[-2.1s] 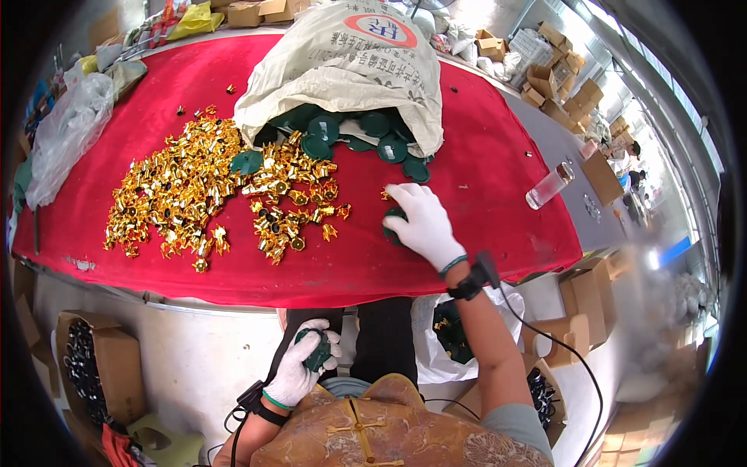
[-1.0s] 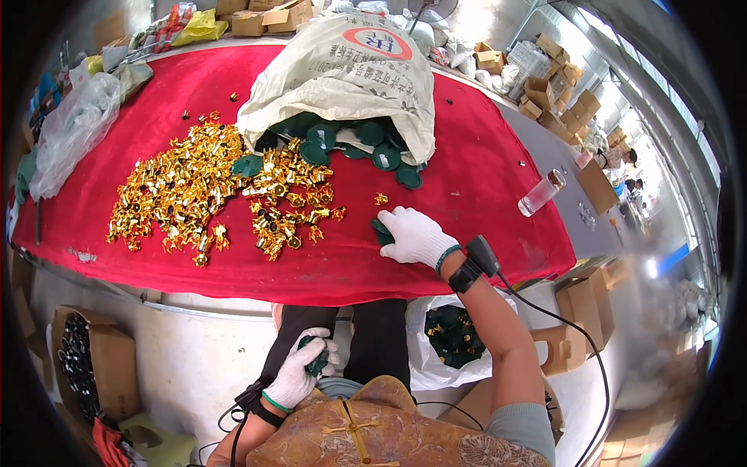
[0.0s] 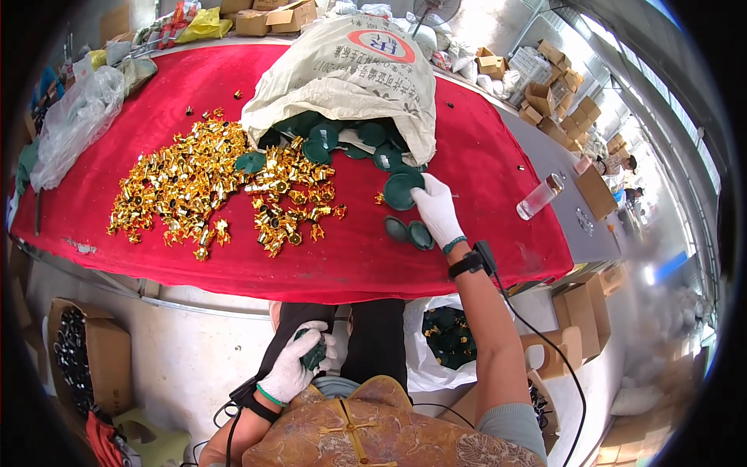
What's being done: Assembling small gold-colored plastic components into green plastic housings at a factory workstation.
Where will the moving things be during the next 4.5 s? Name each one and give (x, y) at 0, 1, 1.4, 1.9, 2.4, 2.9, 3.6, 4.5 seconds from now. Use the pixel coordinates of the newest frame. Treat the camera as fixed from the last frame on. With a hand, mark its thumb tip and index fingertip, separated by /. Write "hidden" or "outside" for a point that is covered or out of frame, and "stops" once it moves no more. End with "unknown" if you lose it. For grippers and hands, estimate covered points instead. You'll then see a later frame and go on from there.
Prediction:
stack of green plastic discs: (312, 349) (321, 322) (324, 340) (317, 344) (309, 336) (297, 336) (289, 326) (314, 352)
small gold plastic component: (316, 232) (316, 232) (316, 232) (316, 232) (316, 232) (316, 232) (322, 318) (339, 347)
left hand: (312, 333)/(322, 328) (312, 313)/(332, 294) (311, 327)/(335, 313) (288, 323)/(326, 315) (304, 339)/(321, 313) (299, 340)/(306, 313) (291, 327)/(295, 301) (342, 380)/(324, 328)
right hand: (413, 188)/(407, 177) (337, 353)/(332, 294) (328, 363)/(318, 310) (312, 363)/(304, 319) (313, 362)/(302, 317) (317, 283)/(326, 248) (331, 327)/(321, 309) (344, 357)/(335, 339)

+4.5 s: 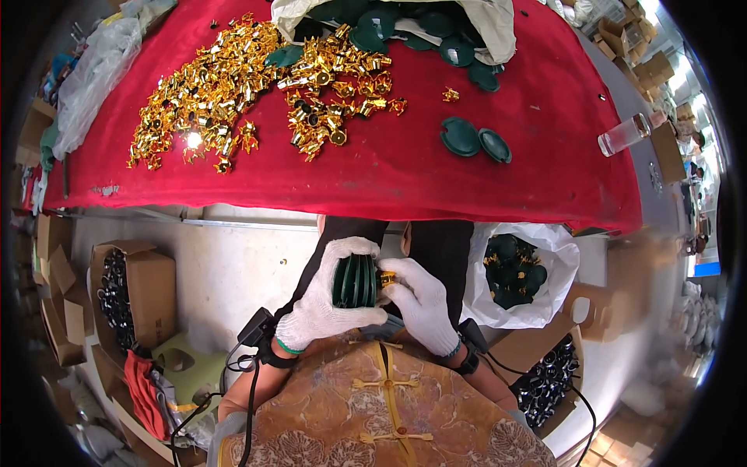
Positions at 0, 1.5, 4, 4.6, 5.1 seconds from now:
small gold plastic component: (386, 278) (380, 290) hidden (379, 302) (378, 288)
left hand: (383, 318)/(370, 252) (369, 320)/(359, 261) (373, 321)/(368, 275) (366, 320)/(366, 273) (368, 300)/(361, 259)
right hand: (391, 288)/(382, 266) (372, 305)/(375, 280) (371, 296)/(378, 284) (366, 314)/(375, 301) (373, 302)/(375, 271)

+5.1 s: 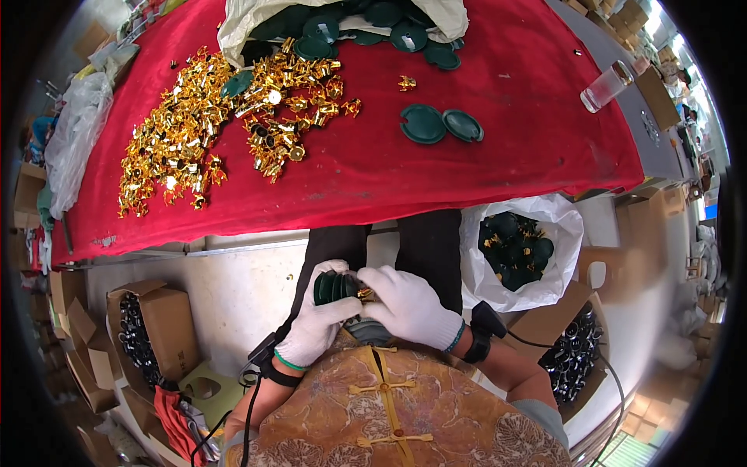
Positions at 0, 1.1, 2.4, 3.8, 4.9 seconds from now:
right hand: (366, 307)/(362, 276) (365, 315)/(358, 288) (363, 313)/(374, 299) (358, 305)/(374, 307) (376, 293)/(371, 301)

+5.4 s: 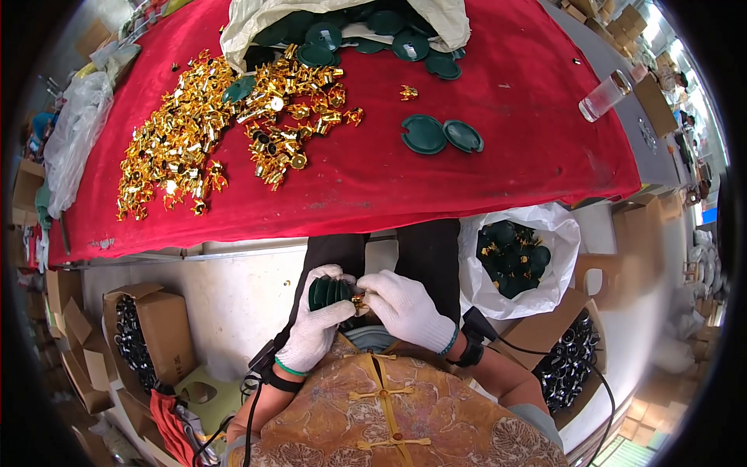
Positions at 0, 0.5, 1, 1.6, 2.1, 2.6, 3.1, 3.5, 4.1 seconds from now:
left hand: (350, 310)/(339, 270) (349, 308)/(338, 270) (352, 308)/(340, 270) (357, 308)/(343, 272) (350, 301)/(340, 270) (345, 303)/(349, 274) (352, 309)/(354, 281) stops
right hand: (369, 295)/(363, 285) (369, 295)/(362, 286) (368, 293)/(364, 285) (370, 290)/(366, 285) (365, 299)/(362, 277) (358, 322)/(345, 288) (358, 317)/(347, 287) (358, 314)/(350, 284) (357, 322)/(347, 290)

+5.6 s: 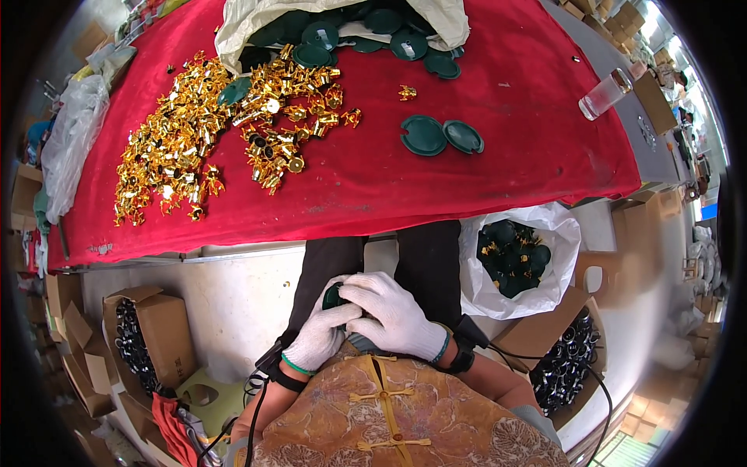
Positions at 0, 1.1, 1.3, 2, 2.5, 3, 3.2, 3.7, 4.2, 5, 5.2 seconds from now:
stack of green plastic discs: (340, 301) (331, 296) (332, 296) (335, 296) (334, 298) (361, 327) (350, 308) (338, 311) (331, 300) (332, 298) (335, 305)
small gold plastic component: hidden hidden hidden hidden hidden (381, 313) (374, 303) (360, 313) (356, 312) (361, 302) (358, 312)
left hand: (352, 308)/(358, 280) (337, 294)/(337, 268) (337, 295)/(338, 268) (344, 294)/(341, 268) (346, 305)/(347, 273) (376, 337)/(374, 299) (370, 325)/(358, 283) (357, 326)/(351, 291) (345, 306)/(342, 278) (356, 313)/(346, 277) (348, 305)/(353, 285)

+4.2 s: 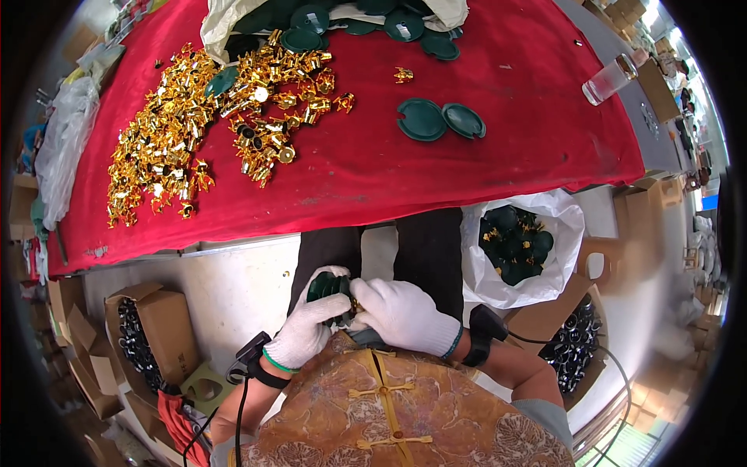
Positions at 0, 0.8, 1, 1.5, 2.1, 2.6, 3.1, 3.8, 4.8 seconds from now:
stack of green plastic discs: (329, 294) (330, 292) (334, 299) (356, 320) (336, 303) (347, 307) (343, 294) (343, 300) (340, 289)
small gold plastic component: (355, 305) (360, 295) (357, 304) (358, 304) (359, 304) hidden hidden (363, 293) (359, 276)
left hand: (343, 300)/(340, 271) (355, 308)/(344, 269) (346, 299)/(352, 278) (370, 333)/(371, 297) (349, 307)/(354, 280) (369, 326)/(356, 280) (368, 316)/(351, 271) (367, 322)/(353, 277) (370, 308)/(343, 261)
right hand: (359, 316)/(357, 288) (362, 312)/(360, 278) (358, 316)/(358, 286) (367, 293)/(367, 312) (356, 313)/(357, 288) (370, 294)/(358, 281) (367, 287)/(356, 280) (363, 297)/(358, 278) (366, 283)/(359, 266)

